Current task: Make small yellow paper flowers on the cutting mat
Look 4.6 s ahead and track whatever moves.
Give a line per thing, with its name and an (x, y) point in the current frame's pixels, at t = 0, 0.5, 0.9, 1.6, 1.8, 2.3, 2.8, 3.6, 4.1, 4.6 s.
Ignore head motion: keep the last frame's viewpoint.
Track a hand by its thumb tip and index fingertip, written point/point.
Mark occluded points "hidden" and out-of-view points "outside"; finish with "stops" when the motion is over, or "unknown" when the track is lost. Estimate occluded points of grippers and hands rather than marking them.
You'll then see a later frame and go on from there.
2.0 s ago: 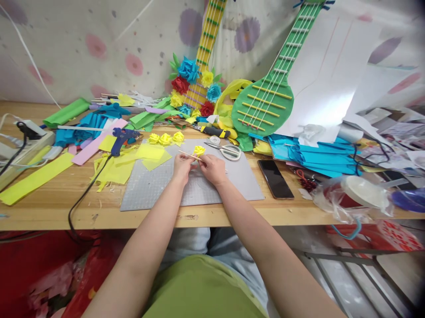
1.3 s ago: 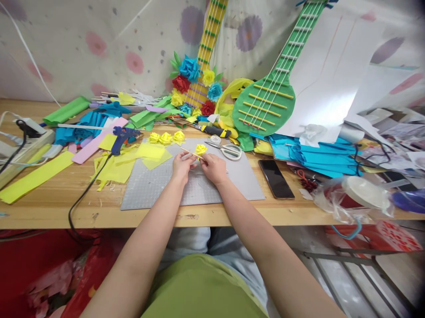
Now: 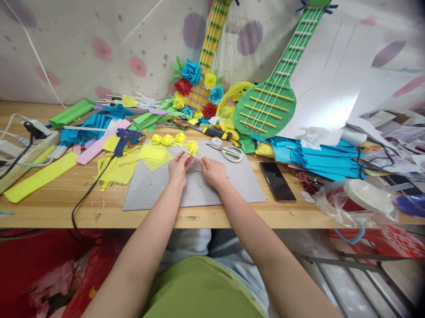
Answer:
left hand: (189, 155)/(186, 151) (192, 158)/(182, 150) (190, 157)/(184, 152) (188, 156)/(175, 159) (188, 155)/(176, 160) (189, 156)/(178, 156) stops

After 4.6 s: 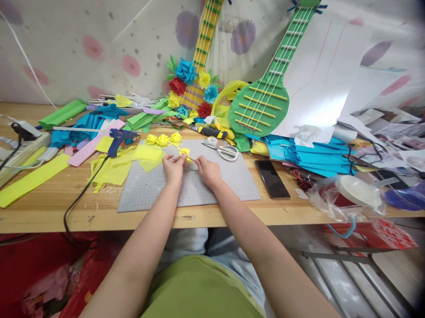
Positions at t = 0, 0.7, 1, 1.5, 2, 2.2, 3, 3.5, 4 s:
yellow paper flower: (184, 153) (184, 153) (184, 153) (184, 154) (184, 151) (184, 151) (183, 151) (198, 152) (199, 152)
left hand: (185, 154)/(173, 155) (184, 155)/(172, 155) (182, 154)/(172, 155) (182, 154)/(171, 155) (182, 154)/(173, 155) (182, 154)/(172, 155) (181, 154)/(175, 155) (191, 158)/(184, 154) (195, 164)/(188, 153)

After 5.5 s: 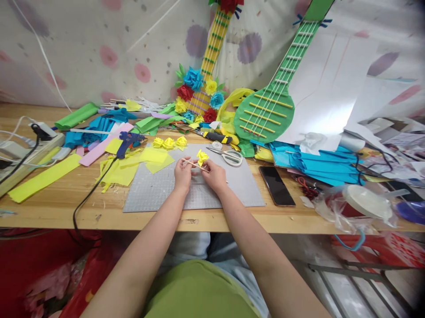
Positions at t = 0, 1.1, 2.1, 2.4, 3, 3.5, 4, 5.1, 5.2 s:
yellow paper flower: (202, 157) (201, 158) (203, 160) (202, 161) (200, 157) (195, 151) (196, 152) (187, 158) (187, 158)
left hand: (193, 161)/(190, 158) (198, 163)/(188, 158) (200, 165)/(195, 156) (200, 163)/(194, 158) (195, 160)/(189, 155) (190, 159)/(184, 153) (190, 160)/(183, 153) (189, 157)/(175, 162) (189, 157)/(175, 162)

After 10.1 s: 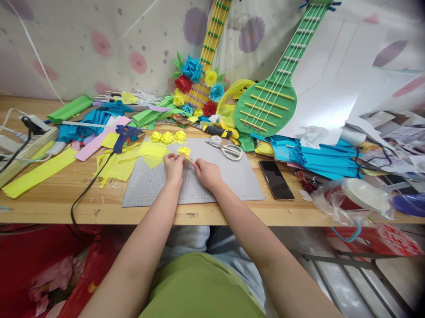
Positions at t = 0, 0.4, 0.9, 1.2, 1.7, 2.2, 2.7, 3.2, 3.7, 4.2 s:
yellow paper flower: (184, 152) (173, 147) (196, 157) (198, 156) (203, 151) stops
thin wooden stick: (200, 168) (198, 165) (210, 153) (214, 153) (218, 160) stops
left hand: (184, 155)/(173, 154) (175, 151)/(166, 152) (193, 159)/(188, 153) (196, 157)/(190, 152) (195, 156)/(193, 156) (196, 157)/(191, 152) stops
right hand: (194, 165)/(195, 166) (195, 165)/(198, 166) (205, 153)/(206, 154) (203, 155)/(204, 153) (208, 150)/(211, 151) (209, 150)/(211, 151) (208, 151)/(211, 152) (209, 152)/(212, 152) (209, 153)/(211, 152) (207, 157)/(209, 154)

